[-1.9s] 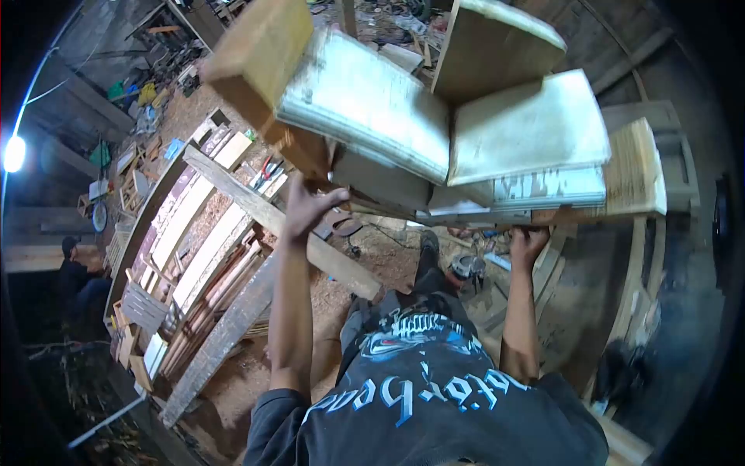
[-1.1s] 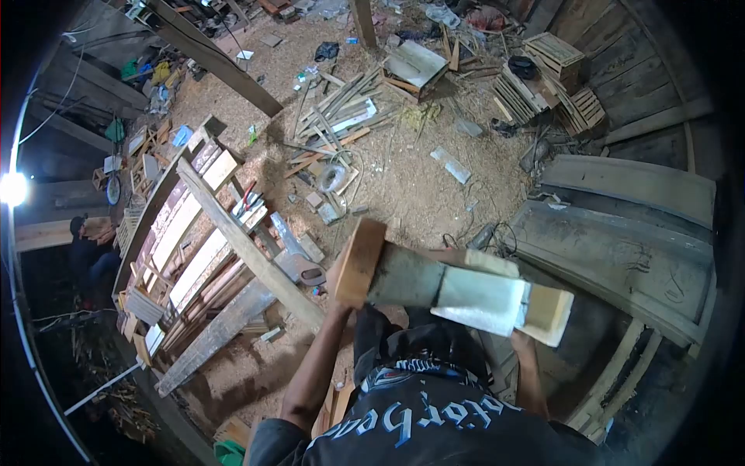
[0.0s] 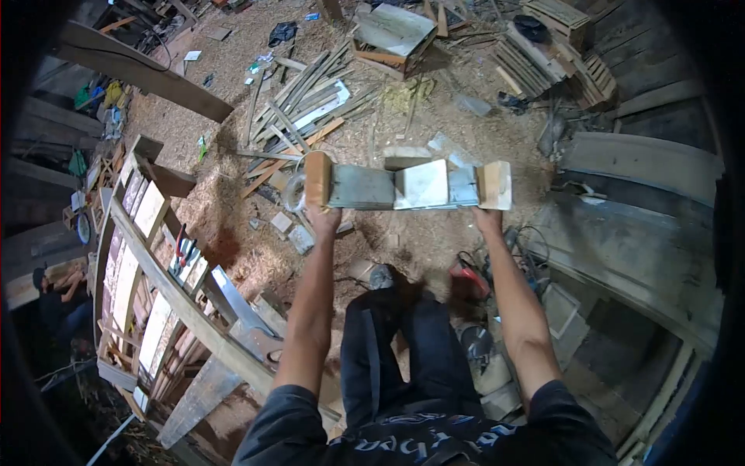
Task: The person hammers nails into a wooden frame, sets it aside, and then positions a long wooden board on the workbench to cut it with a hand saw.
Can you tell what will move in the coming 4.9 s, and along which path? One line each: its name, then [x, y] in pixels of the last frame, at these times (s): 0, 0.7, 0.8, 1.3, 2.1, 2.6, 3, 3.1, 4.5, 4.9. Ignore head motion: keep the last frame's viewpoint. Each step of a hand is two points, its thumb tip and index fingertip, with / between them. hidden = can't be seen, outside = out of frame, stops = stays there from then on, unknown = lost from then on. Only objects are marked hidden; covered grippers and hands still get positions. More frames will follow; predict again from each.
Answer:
long weathered wooden board: [186, 309] [186, 309] [186, 309] [186, 309] [186, 309] [179, 304] [164, 335] [140, 359] [197, 397] [197, 395]
left hand: [333, 195]/[324, 191] [327, 251]/[311, 234] [329, 294]/[314, 273] outside/[267, 460] [211, 444]/[209, 435] [213, 426]/[213, 419] [173, 388]/[159, 371] [146, 384]/[126, 368] [211, 409]/[188, 388] [211, 409]/[188, 389]
right hand: [467, 202]/[480, 186] [471, 239]/[481, 234] [459, 271]/[464, 262] [330, 459]/[327, 442] [206, 404]/[208, 371] [205, 339]/[202, 305] [197, 371]/[185, 338] [189, 390]/[171, 359] [228, 398]/[201, 374] [229, 397]/[203, 372]

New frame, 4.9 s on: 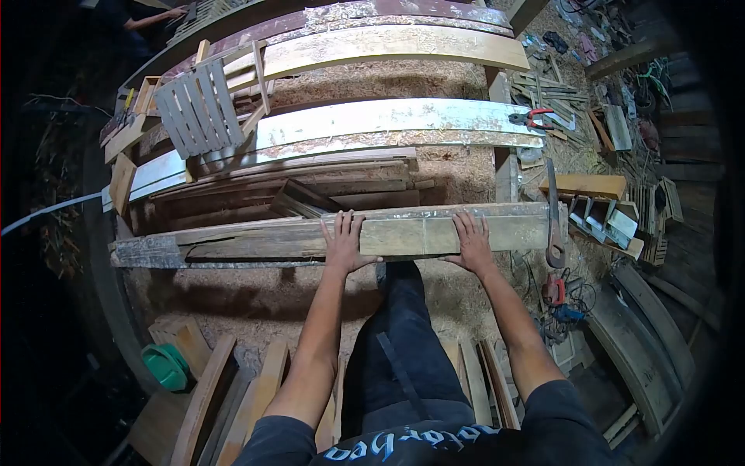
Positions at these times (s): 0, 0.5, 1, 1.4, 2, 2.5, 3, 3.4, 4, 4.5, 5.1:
long weathered wooden board: [390, 234] [390, 235] [415, 235] [416, 230] [411, 232] [414, 231] [419, 229] [431, 234] [403, 230] [403, 220] [397, 231]
hand saw with wooden handle: [554, 216] [554, 216] [554, 216] [554, 216] [554, 216] [553, 209] [551, 215] [552, 212] [472, 234] [448, 237] [445, 243]
left hand: [380, 262]/[360, 215] [386, 257]/[358, 216] [412, 222]/[399, 208] [412, 219]/[399, 207] [412, 223]/[399, 210] [409, 221]/[397, 208] [411, 220]/[400, 207] [479, 232]/[475, 213] [400, 265]/[384, 219] [404, 224]/[387, 202] [404, 227]/[388, 208]
right hand: [445, 260]/[455, 214] [445, 260]/[455, 215] [451, 256]/[460, 215] [454, 245]/[462, 215] [454, 246]/[462, 215] [538, 234]/[557, 224] [545, 245]/[556, 239] [549, 248]/[561, 239] [485, 285]/[488, 271] [448, 282]/[447, 272] [441, 285]/[452, 268]

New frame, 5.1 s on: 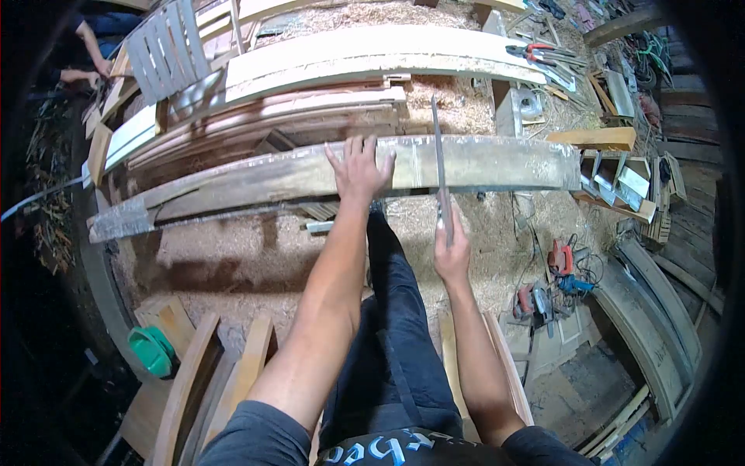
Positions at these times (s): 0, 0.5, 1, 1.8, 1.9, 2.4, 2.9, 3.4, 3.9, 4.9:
hand saw with wooden handle: [442, 181] [441, 174] [444, 174] [440, 180] [439, 180] [435, 171] [422, 186] [424, 217] [422, 176] [421, 156]
right hand: [440, 224]/[453, 204] [439, 225]/[452, 204] [443, 220]/[453, 203] [447, 228]/[451, 211] [448, 227]/[453, 208] [450, 220]/[453, 201] [430, 243]/[432, 229] [434, 270]/[436, 248] [429, 220]/[429, 208] [436, 188]/[433, 178]

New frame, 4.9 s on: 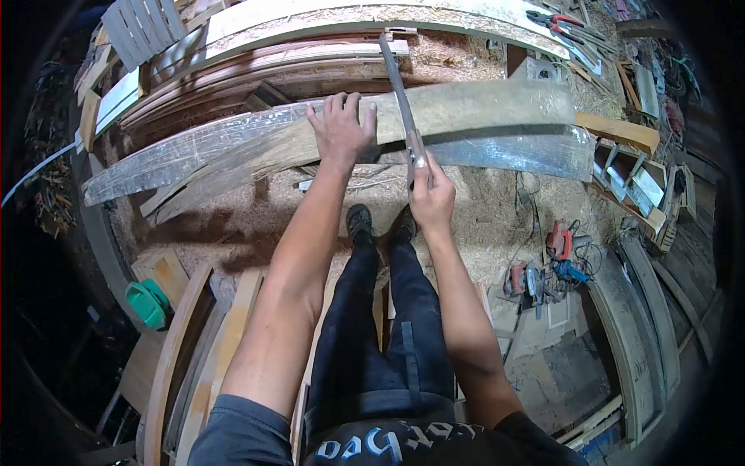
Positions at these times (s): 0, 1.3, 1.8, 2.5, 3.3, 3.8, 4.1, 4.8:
long weathered wooden board: [372, 122] [366, 110] [365, 108] [370, 115] [376, 110] stops
hand saw with wooden handle: [409, 122] [411, 125] [410, 122] [412, 132] [407, 181] [408, 168] [406, 184] [410, 176]
right hand: [422, 161]/[422, 148] [407, 171]/[409, 159] [411, 167]/[409, 153] [417, 180]/[415, 166] [411, 219]/[409, 206] [412, 205]/[409, 191] [410, 225]/[405, 210] [414, 214]/[418, 196]

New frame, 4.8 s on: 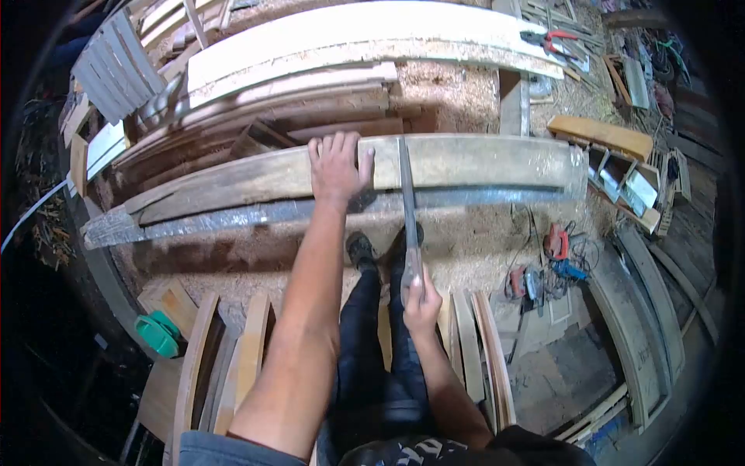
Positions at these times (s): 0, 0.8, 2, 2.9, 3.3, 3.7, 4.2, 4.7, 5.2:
long weathered wooden board: [372, 163] [370, 162] [362, 164] [368, 162] [367, 160] [368, 159] [357, 166] stops
hand saw with wooden handle: [411, 227] [409, 166] [407, 164] [413, 225] [410, 240] [409, 232] [410, 216] [405, 154] [417, 209]
right hand: [417, 266]/[420, 246] [424, 221]/[419, 208] [419, 213]/[412, 201] [426, 263]/[416, 251] [418, 276]/[409, 264] [417, 274]/[407, 262] [416, 255]/[413, 238] [416, 203]/[410, 192] [437, 278]/[460, 252]

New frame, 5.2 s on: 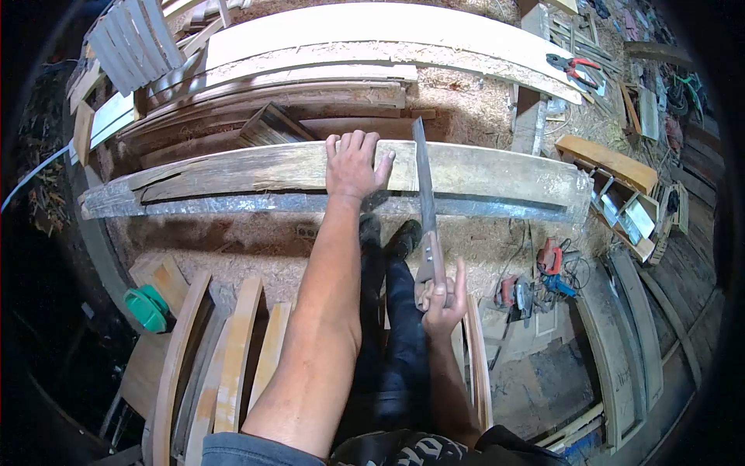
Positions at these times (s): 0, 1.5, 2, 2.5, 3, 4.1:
long weathered wooden board: [372, 165] [375, 165] [366, 166] [355, 166] [362, 166] [389, 169]
hand saw with wooden handle: [427, 216] [423, 212] [429, 203] [425, 173] [426, 175] [437, 250]
right hand: [440, 284]/[463, 261] [425, 272]/[432, 268] [442, 252]/[439, 250] [439, 223]/[439, 226] [442, 222]/[441, 225] [454, 276]/[451, 273]

